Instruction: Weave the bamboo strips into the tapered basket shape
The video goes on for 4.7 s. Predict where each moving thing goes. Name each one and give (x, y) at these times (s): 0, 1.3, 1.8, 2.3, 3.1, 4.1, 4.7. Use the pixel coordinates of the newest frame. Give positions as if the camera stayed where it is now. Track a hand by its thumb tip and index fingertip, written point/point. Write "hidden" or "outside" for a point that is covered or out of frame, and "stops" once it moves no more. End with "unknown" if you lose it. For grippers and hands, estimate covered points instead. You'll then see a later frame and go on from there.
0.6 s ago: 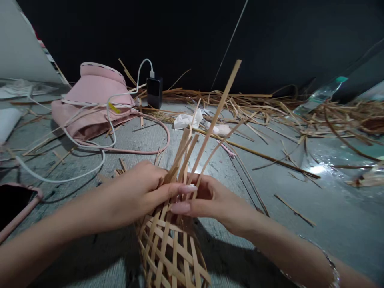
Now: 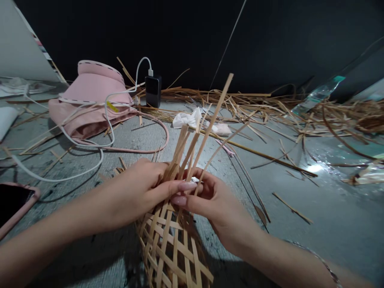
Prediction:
partly woven bamboo basket: (172, 236) (168, 235) (169, 239) (174, 236) (173, 236) (178, 235) (180, 237)
left hand: (191, 182)/(175, 202) (190, 184)/(185, 203) (192, 181)/(182, 197) (176, 205)/(168, 208) (175, 209)/(160, 211) (179, 208)/(151, 206) (181, 208)/(156, 206)
right hand: (169, 206)/(178, 177) (167, 206)/(178, 181) (162, 213)/(174, 180) (167, 201)/(177, 185) (170, 190)/(178, 185) (173, 187)/(174, 181) (168, 188)/(175, 189)

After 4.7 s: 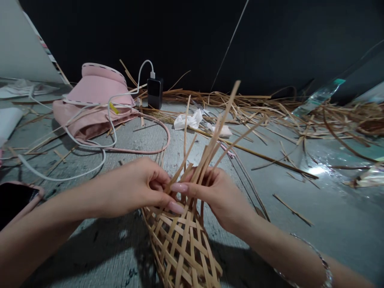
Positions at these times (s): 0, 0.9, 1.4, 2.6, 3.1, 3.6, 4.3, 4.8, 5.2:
partly woven bamboo basket: (182, 236) (188, 239) (189, 233) (193, 235) (196, 231) (200, 223) (205, 211) (207, 208) (207, 208)
left hand: (182, 208)/(158, 206) (183, 211)/(158, 213) (185, 201)/(158, 211) (188, 199)/(165, 207) (163, 192)/(165, 200) (170, 171)/(174, 175) (164, 176)/(166, 187) (157, 186)/(165, 181) (156, 182)/(165, 192)
right hand: (170, 189)/(177, 190) (172, 189)/(182, 188) (177, 183)/(185, 186) (178, 185)/(184, 180) (178, 183)/(187, 183) (189, 170)/(198, 170) (191, 163)/(198, 163) (191, 165)/(196, 163) (190, 167)/(196, 164)

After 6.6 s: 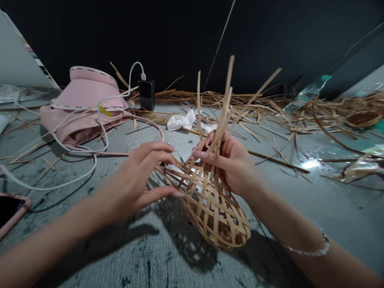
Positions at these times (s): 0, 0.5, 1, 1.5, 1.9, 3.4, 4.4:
partly woven bamboo basket: (210, 200) (195, 217) (199, 226) (198, 222) (199, 223) (187, 236) (169, 177)
left hand: (178, 189)/(174, 164) (170, 185)/(166, 202) (177, 193)/(171, 208) (162, 192)/(170, 204) (162, 193)/(172, 205) (203, 192)/(208, 197) (178, 149)/(180, 160)
right hand: (194, 153)/(208, 144) (177, 177)/(193, 167) (179, 171)/(192, 167) (180, 168)/(191, 165) (181, 166)/(193, 165) (170, 167)/(176, 185) (164, 187)/(177, 173)

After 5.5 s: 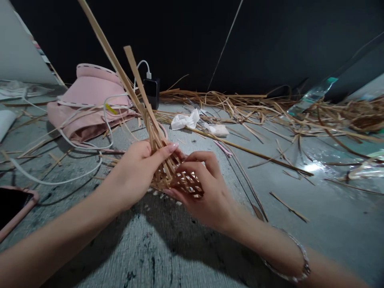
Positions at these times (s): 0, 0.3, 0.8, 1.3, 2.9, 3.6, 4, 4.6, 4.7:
partly woven bamboo basket: (173, 174) (169, 177) (168, 178) (169, 177) (188, 172) (176, 166) (175, 165) (182, 183) (182, 183)
left hand: (184, 144)/(184, 155) (185, 145)/(187, 154) (187, 146)/(191, 156) (187, 148)/(190, 157) (185, 145)/(197, 157) (179, 144)/(181, 151) (179, 147)/(178, 159) (176, 164)/(180, 178) (177, 165)/(182, 179)
right hand: (170, 186)/(178, 170) (169, 187)/(169, 181) (171, 184)/(165, 184) (173, 185)/(169, 196) (192, 154)/(188, 155) (185, 159)/(185, 155) (187, 159)/(187, 153) (188, 162)/(181, 154) (187, 163)/(180, 154)

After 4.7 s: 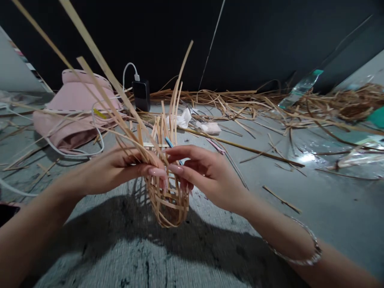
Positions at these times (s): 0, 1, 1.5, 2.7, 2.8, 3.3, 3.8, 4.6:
partly woven bamboo basket: (166, 186) (164, 200) (166, 201) (170, 207) (170, 208) (170, 206) (169, 207) (171, 203)
left hand: (161, 168)/(166, 182) (169, 164)/(164, 171) (171, 166)/(167, 168) (173, 169)/(171, 162) (175, 168)/(171, 159) (175, 165)/(167, 163) (172, 166)/(165, 167) (170, 163)/(167, 162)
right hand: (170, 166)/(164, 156) (166, 171)/(174, 170) (169, 173)/(169, 172) (162, 180)/(161, 176) (162, 182)/(160, 179) (165, 174)/(169, 171) (162, 177)/(165, 174) (168, 173)/(170, 169)

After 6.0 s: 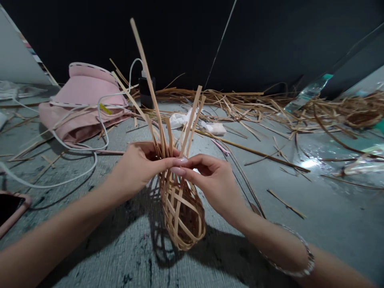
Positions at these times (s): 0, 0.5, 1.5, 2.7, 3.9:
partly woven bamboo basket: (182, 204) (187, 207) (190, 206) stops
left hand: (186, 161)/(180, 156) (186, 167)/(189, 153) (186, 178)/(187, 167) (189, 181)/(187, 170) (187, 171)/(187, 169)
right hand: (171, 171)/(178, 169) (173, 174)/(184, 171) (182, 166)/(188, 169) (186, 165)/(192, 170) (182, 159)/(189, 163)

